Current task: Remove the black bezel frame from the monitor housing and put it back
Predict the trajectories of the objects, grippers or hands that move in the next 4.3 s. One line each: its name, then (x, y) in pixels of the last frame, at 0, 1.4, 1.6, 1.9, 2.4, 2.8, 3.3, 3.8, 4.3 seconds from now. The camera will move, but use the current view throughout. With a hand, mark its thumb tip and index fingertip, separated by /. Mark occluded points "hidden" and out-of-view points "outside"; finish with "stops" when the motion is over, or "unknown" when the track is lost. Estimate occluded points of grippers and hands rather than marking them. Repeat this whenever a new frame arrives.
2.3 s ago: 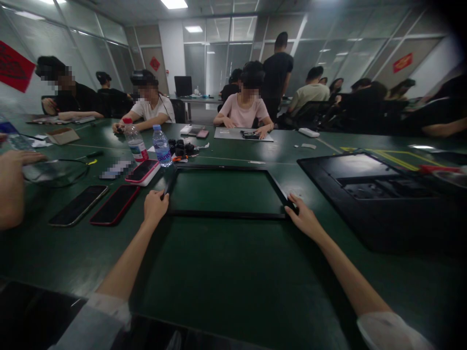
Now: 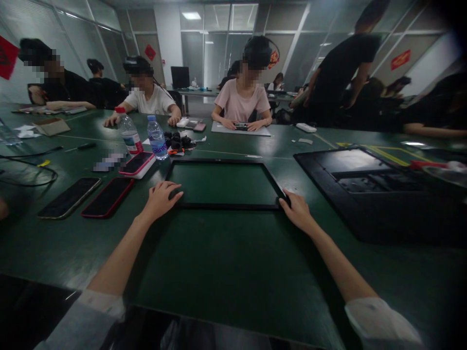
black rectangular bezel frame: (223, 184) (227, 136) (226, 119) (225, 116) (232, 128) (235, 142) (234, 167) (231, 175) (232, 175)
black monitor housing: (375, 187) (375, 187) (360, 184) (321, 177) (275, 168) (230, 176) stops
left hand: (181, 193)/(182, 187) (181, 183)/(176, 183) (177, 180)/(172, 181) (176, 179)/(171, 181) (178, 180)/(171, 180) (181, 185)/(173, 181) (187, 194)/(180, 188) (188, 199)/(183, 192) (189, 197)/(181, 196)

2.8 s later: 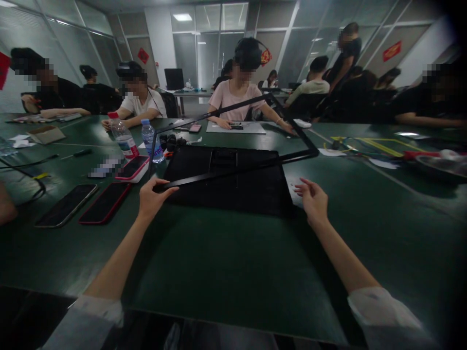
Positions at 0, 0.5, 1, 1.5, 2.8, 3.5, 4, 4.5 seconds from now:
black rectangular bezel frame: (228, 142) (228, 166) (227, 175) (227, 175) (224, 177) stops
left hand: (177, 188)/(168, 184) (183, 196)/(176, 191) (184, 201)/(179, 194) (185, 199)/(178, 198) (164, 189)/(160, 182) (162, 189)/(159, 184) stops
right hand: (301, 182)/(300, 179) (290, 187)/(294, 181) (291, 194)/(293, 187) (286, 196)/(286, 187) (285, 196)/(287, 186) stops

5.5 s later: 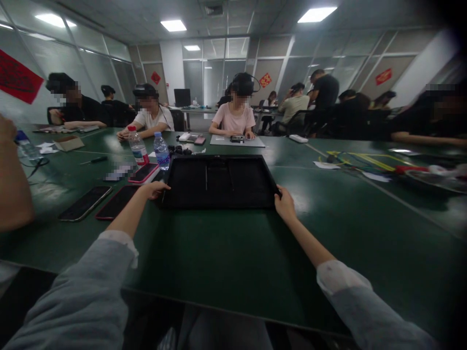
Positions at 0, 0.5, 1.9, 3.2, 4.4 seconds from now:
left hand: (174, 183)/(168, 182) (170, 184)/(168, 188) (183, 183)/(181, 174) (198, 193)/(196, 185) (205, 197)/(202, 189)
right hand: (276, 194)/(276, 185) (275, 194)/(276, 186) (259, 192)/(269, 177) (246, 197)/(245, 189) (243, 198)/(244, 189)

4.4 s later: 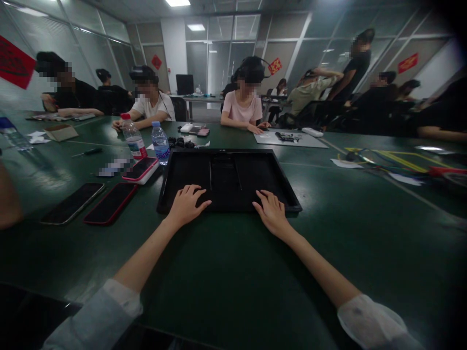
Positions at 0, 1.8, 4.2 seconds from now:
black rectangular bezel frame: (227, 180) (223, 191) (292, 150)
black monitor housing: (227, 181) (223, 194) (380, 195)
left hand: (209, 201)/(206, 191) (158, 184)/(158, 184) (167, 177)/(156, 165)
right hand: (255, 203)/(254, 192) (279, 194)/(280, 183) (334, 186)/(371, 171)

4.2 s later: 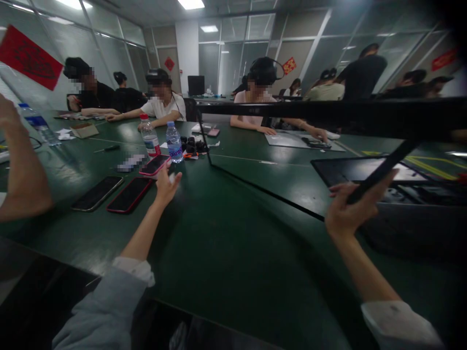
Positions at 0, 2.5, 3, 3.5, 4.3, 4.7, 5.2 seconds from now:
black rectangular bezel frame: (303, 151) (236, 188) (240, 174) (246, 134) (241, 171) (236, 177) (231, 183)
black monitor housing: (394, 199) (394, 199) (333, 184) (293, 174) (231, 183) stops
left hand: (180, 173)/(170, 162) (198, 204)/(194, 195) (198, 192)/(192, 189) (191, 177)/(185, 176) (195, 191)/(189, 185) (191, 202)/(185, 196) (176, 179)/(170, 174)

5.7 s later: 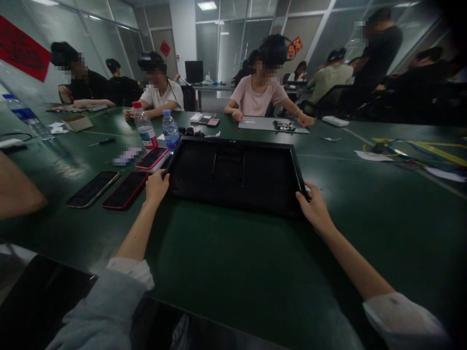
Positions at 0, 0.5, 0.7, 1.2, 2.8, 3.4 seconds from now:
left hand: (168, 174)/(166, 170) (167, 176)/(164, 172) (170, 175)/(165, 172) (172, 174)/(168, 174) (185, 176)/(183, 166) (171, 176)/(166, 171)
right hand: (295, 192)/(300, 180) (293, 193)/(299, 180) (297, 191)/(302, 181) (300, 194)/(302, 181) (278, 196)/(279, 180) (300, 196)/(301, 185)

